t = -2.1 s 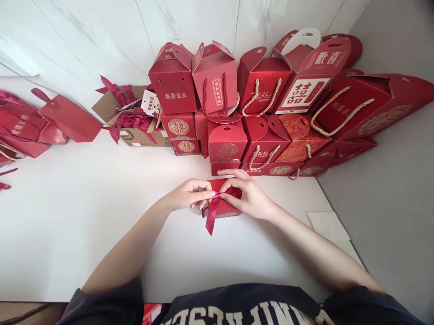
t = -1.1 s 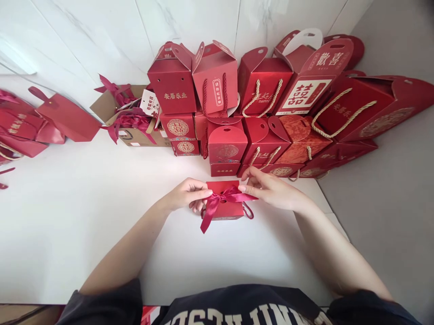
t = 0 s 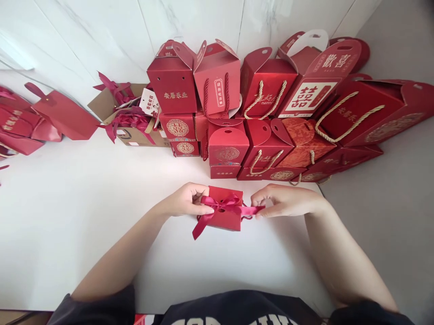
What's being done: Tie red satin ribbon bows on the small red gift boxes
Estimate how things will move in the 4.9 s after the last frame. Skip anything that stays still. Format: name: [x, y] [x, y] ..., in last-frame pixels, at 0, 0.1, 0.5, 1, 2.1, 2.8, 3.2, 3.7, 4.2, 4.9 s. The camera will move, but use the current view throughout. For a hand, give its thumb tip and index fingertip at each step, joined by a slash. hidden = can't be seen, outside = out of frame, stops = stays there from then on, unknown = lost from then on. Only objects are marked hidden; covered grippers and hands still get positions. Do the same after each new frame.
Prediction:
small red gift box with dark red cord handles: [224, 209] [224, 212] [224, 213] [222, 212] [233, 213] [227, 210] [227, 211] [223, 206] [226, 201] [223, 211]
left hand: [215, 210]/[201, 206] [215, 215]/[206, 206] [207, 223]/[195, 219] [205, 205]/[188, 214] [217, 204]/[216, 196] [214, 202]/[203, 208] [211, 203]/[202, 210] [206, 201]/[200, 207] [210, 195]/[205, 205] [220, 208]/[198, 208]
right hand: [256, 217]/[258, 219] [255, 206]/[252, 208] [234, 193]/[232, 205] [235, 209]/[240, 217] [233, 202]/[240, 211] [233, 200]/[243, 207] [236, 197]/[246, 205] [240, 184]/[247, 194] [214, 239]/[199, 228] [266, 253]/[251, 261]

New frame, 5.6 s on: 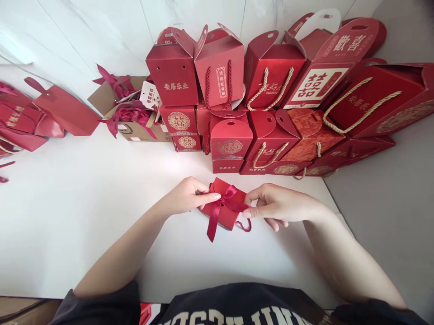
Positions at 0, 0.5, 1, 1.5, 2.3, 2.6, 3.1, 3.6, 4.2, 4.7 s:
left hand: [221, 196]/[200, 207] [220, 193]/[201, 208] [220, 193]/[203, 211] [223, 210]/[202, 210] [221, 220]/[202, 210] [220, 221]/[205, 212] [221, 223]/[206, 216] [221, 222]/[204, 213] [219, 226]/[204, 214] [214, 194]/[200, 209]
right hand: [244, 218]/[255, 221] [239, 212]/[251, 217] [251, 219]/[265, 226] [262, 215]/[266, 219] [232, 200]/[241, 207] [236, 205]/[240, 211] [238, 197]/[244, 208] [239, 194]/[247, 206] [240, 196]/[248, 207] [238, 192]/[246, 203]

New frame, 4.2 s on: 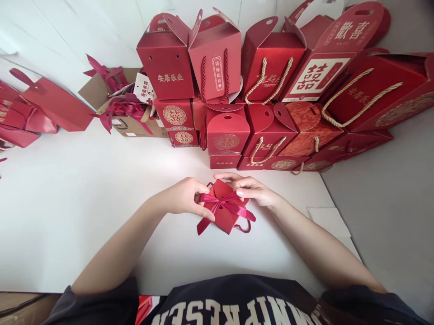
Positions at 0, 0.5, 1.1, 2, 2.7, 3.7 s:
small red gift box with dark red cord handles: [225, 206] [222, 198] [219, 201] [214, 197] [215, 196] [212, 200]
red satin ribbon bow: [221, 202] [220, 197] [219, 195] [213, 192] [214, 193] [211, 195]
left hand: [215, 221]/[200, 210] [210, 190]/[196, 205] [209, 186]/[194, 202] [203, 187]/[192, 197] [203, 188]/[190, 196] [194, 187]/[194, 182]
right hand: [236, 192]/[244, 202] [234, 188]/[242, 198] [233, 191]/[242, 201] [231, 194]/[243, 197] [237, 202]/[246, 211] [255, 196]/[250, 202]

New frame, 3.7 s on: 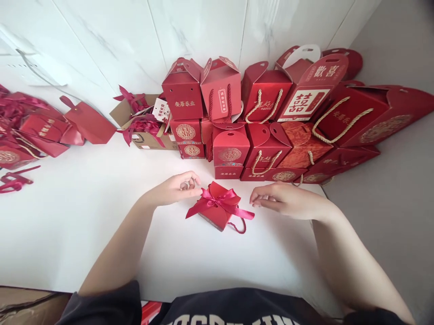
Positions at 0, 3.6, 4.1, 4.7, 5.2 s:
small red gift box with dark red cord handles: [218, 206] [130, 189] [46, 143] stops
red satin ribbon bow: [217, 201] [126, 180] [38, 136] stops
left hand: [201, 193]/[201, 189] [136, 204]/[122, 180] [139, 161]/[101, 151] [198, 178]/[199, 164] [173, 164]/[168, 155]

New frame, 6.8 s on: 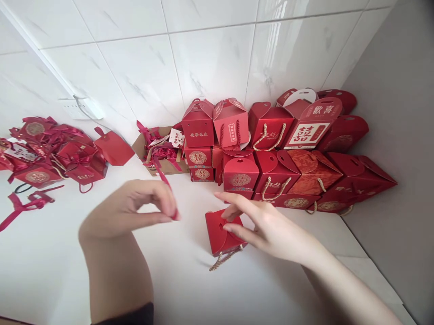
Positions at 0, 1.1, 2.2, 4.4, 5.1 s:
long red satin ribbon: [165, 183] [259, 251] [264, 205] [308, 222] [284, 224]
left hand: [171, 218]/[168, 216] [170, 161]/[161, 153] [246, 258]/[247, 256] outside/[249, 303] [283, 305]/[311, 312]
right hand: [231, 229]/[217, 198] [289, 224]/[277, 210] [309, 159]/[308, 147] [358, 149]/[352, 130] [293, 168]/[279, 160]

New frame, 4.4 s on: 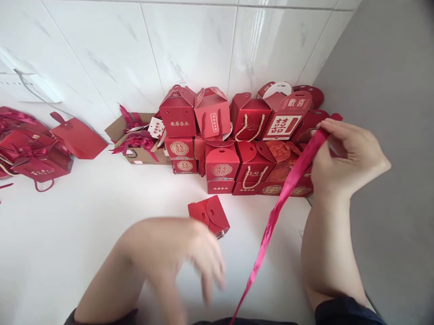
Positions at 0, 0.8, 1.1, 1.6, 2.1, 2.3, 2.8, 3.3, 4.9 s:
small red gift box with gold rope handles: [210, 216] [210, 216] [210, 216] [211, 221] [204, 216] [204, 215] [207, 209] [203, 208] [201, 216]
long red satin ribbon: [279, 206] [258, 208] [302, 237] [295, 199] [260, 207] [261, 208] [241, 231] [236, 198] [242, 219]
left hand: [224, 319]/[225, 283] [255, 281]/[278, 282] outside [214, 218]/[213, 201] [204, 222]/[199, 213] [191, 210]/[200, 200] [191, 199]/[181, 206] [189, 196]/[181, 206] [201, 218]/[205, 205]
right hand: [320, 140]/[316, 122] [267, 157]/[255, 150] [296, 141]/[298, 131] [315, 149]/[305, 138] [205, 217]/[214, 192] [212, 211]/[213, 189] [226, 196]/[217, 186] [210, 213]/[193, 201] [226, 189]/[223, 190]

